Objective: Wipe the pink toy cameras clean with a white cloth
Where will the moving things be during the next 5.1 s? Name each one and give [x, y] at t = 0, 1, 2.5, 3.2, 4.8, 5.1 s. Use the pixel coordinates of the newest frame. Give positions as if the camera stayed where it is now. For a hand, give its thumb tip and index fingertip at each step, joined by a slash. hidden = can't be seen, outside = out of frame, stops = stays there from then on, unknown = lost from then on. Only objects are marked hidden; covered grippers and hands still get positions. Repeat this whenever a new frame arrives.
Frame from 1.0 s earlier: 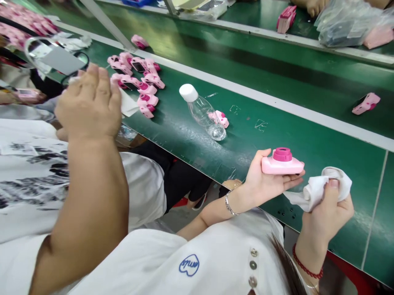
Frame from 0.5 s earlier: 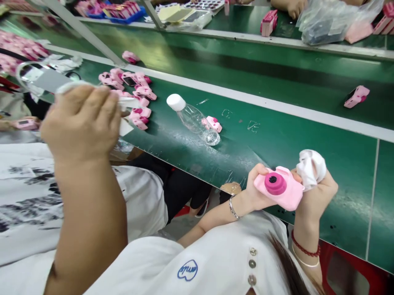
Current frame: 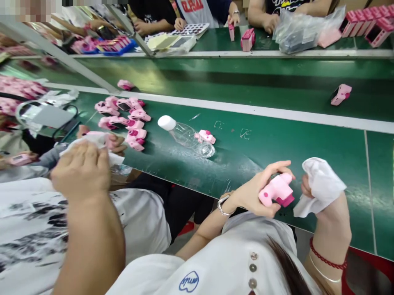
pink toy camera: [276, 190] [280, 171] [279, 178] [280, 179] stops
white cloth: [320, 185] [280, 188] [284, 211] [307, 177] [305, 171] [308, 177]
left hand: [283, 212]/[290, 163] [276, 148]/[275, 159] [271, 159]/[276, 166] [285, 193]/[284, 165] [287, 198]/[284, 166] [286, 202]/[282, 163]
right hand: [306, 171]/[309, 174] [279, 186]/[278, 196] [280, 208]/[283, 212] [294, 174]/[303, 168] [298, 158]/[294, 157] [304, 160]/[288, 161]

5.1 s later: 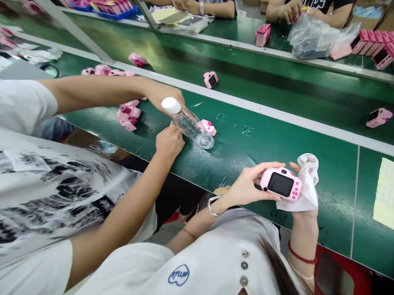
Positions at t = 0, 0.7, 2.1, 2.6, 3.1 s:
pink toy camera: [281, 184] [276, 180] [269, 177] [269, 175] [268, 173]
white cloth: [305, 184] [303, 183] [301, 183] [296, 176] [300, 177]
left hand: [284, 205]/[284, 167] [280, 200]/[279, 164] [273, 194]/[271, 162] [275, 191]/[266, 158] [272, 190]/[269, 159]
right hand: [305, 167]/[287, 165] [304, 166]/[283, 165] [308, 174]/[289, 169] [292, 172]/[280, 170] [300, 171]/[290, 177]

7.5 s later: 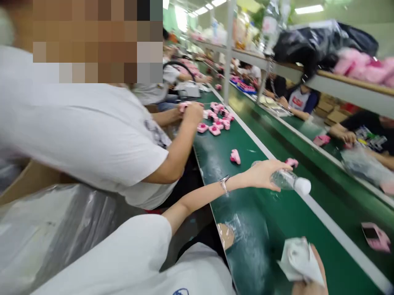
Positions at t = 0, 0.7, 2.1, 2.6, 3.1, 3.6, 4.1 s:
white cloth: [300, 261] [305, 283] hidden hidden [293, 277] [286, 250] [285, 249]
clear plastic bottle with white cap: [284, 178] [296, 215] [278, 168] [273, 172] stops
pink toy camera: [235, 157] [235, 157] [235, 157] [238, 163] [243, 187] [269, 232] hidden
left hand: [279, 188]/[291, 170] [289, 217]/[314, 232] [280, 186]/[275, 155] [241, 164]/[240, 158] [249, 193]/[256, 178] [272, 215]/[285, 233] unknown
right hand: [305, 244]/[307, 235] [320, 278]/[314, 264] unknown

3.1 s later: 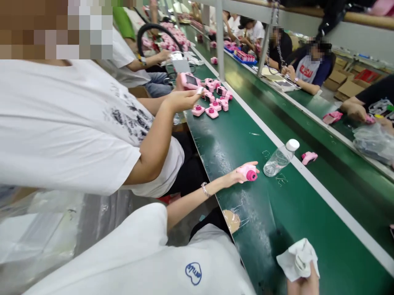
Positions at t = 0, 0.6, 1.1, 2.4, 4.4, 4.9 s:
white cloth: [298, 259] [295, 241] [293, 241] [330, 272] [294, 293] [310, 284]
pink toy camera: [247, 173] [275, 221] hidden [310, 240] [295, 241] [296, 251]
left hand: [253, 181]/[261, 164] [281, 208]/[293, 224] unknown
right hand: [306, 252]/[301, 247] [297, 238]/[290, 226] [302, 249]/[298, 233] [326, 255]/[324, 256] outside/[296, 271] [303, 271]/[326, 271]

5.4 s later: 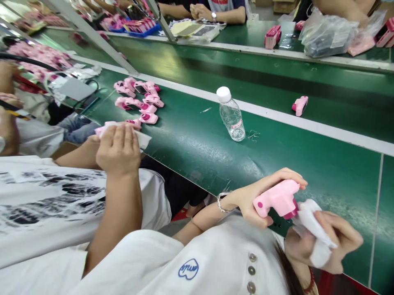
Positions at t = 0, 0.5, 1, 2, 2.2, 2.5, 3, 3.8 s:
white cloth: [316, 230] [292, 209] [304, 224] [310, 224] [308, 225] [317, 204] [323, 196] [342, 212]
pink toy camera: [277, 199] [284, 178] [273, 180] [275, 176] [275, 176] [294, 178] [290, 189] [292, 191]
left hand: [277, 234]/[297, 190] [269, 171]/[283, 152] [250, 168]/[292, 160] unknown
right hand: [303, 218]/[313, 210] [289, 199]/[287, 190] [305, 220]/[297, 209] [313, 222]/[308, 211] [301, 216]/[302, 205] [316, 195]/[314, 187] [323, 188]/[321, 182] [347, 200]/[338, 194]

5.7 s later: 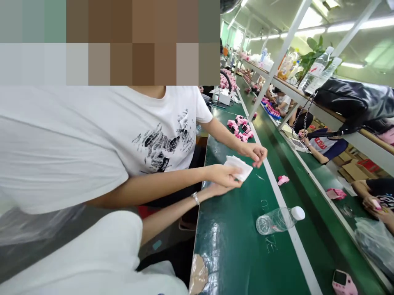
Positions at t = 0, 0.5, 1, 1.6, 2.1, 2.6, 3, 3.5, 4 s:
pink toy camera: hidden hidden [251, 232] outside outside outside outside outside outside
left hand: [239, 187]/[241, 182] [234, 162]/[233, 170] [251, 245]/[259, 225] outside/[282, 290] outside outside outside outside outside

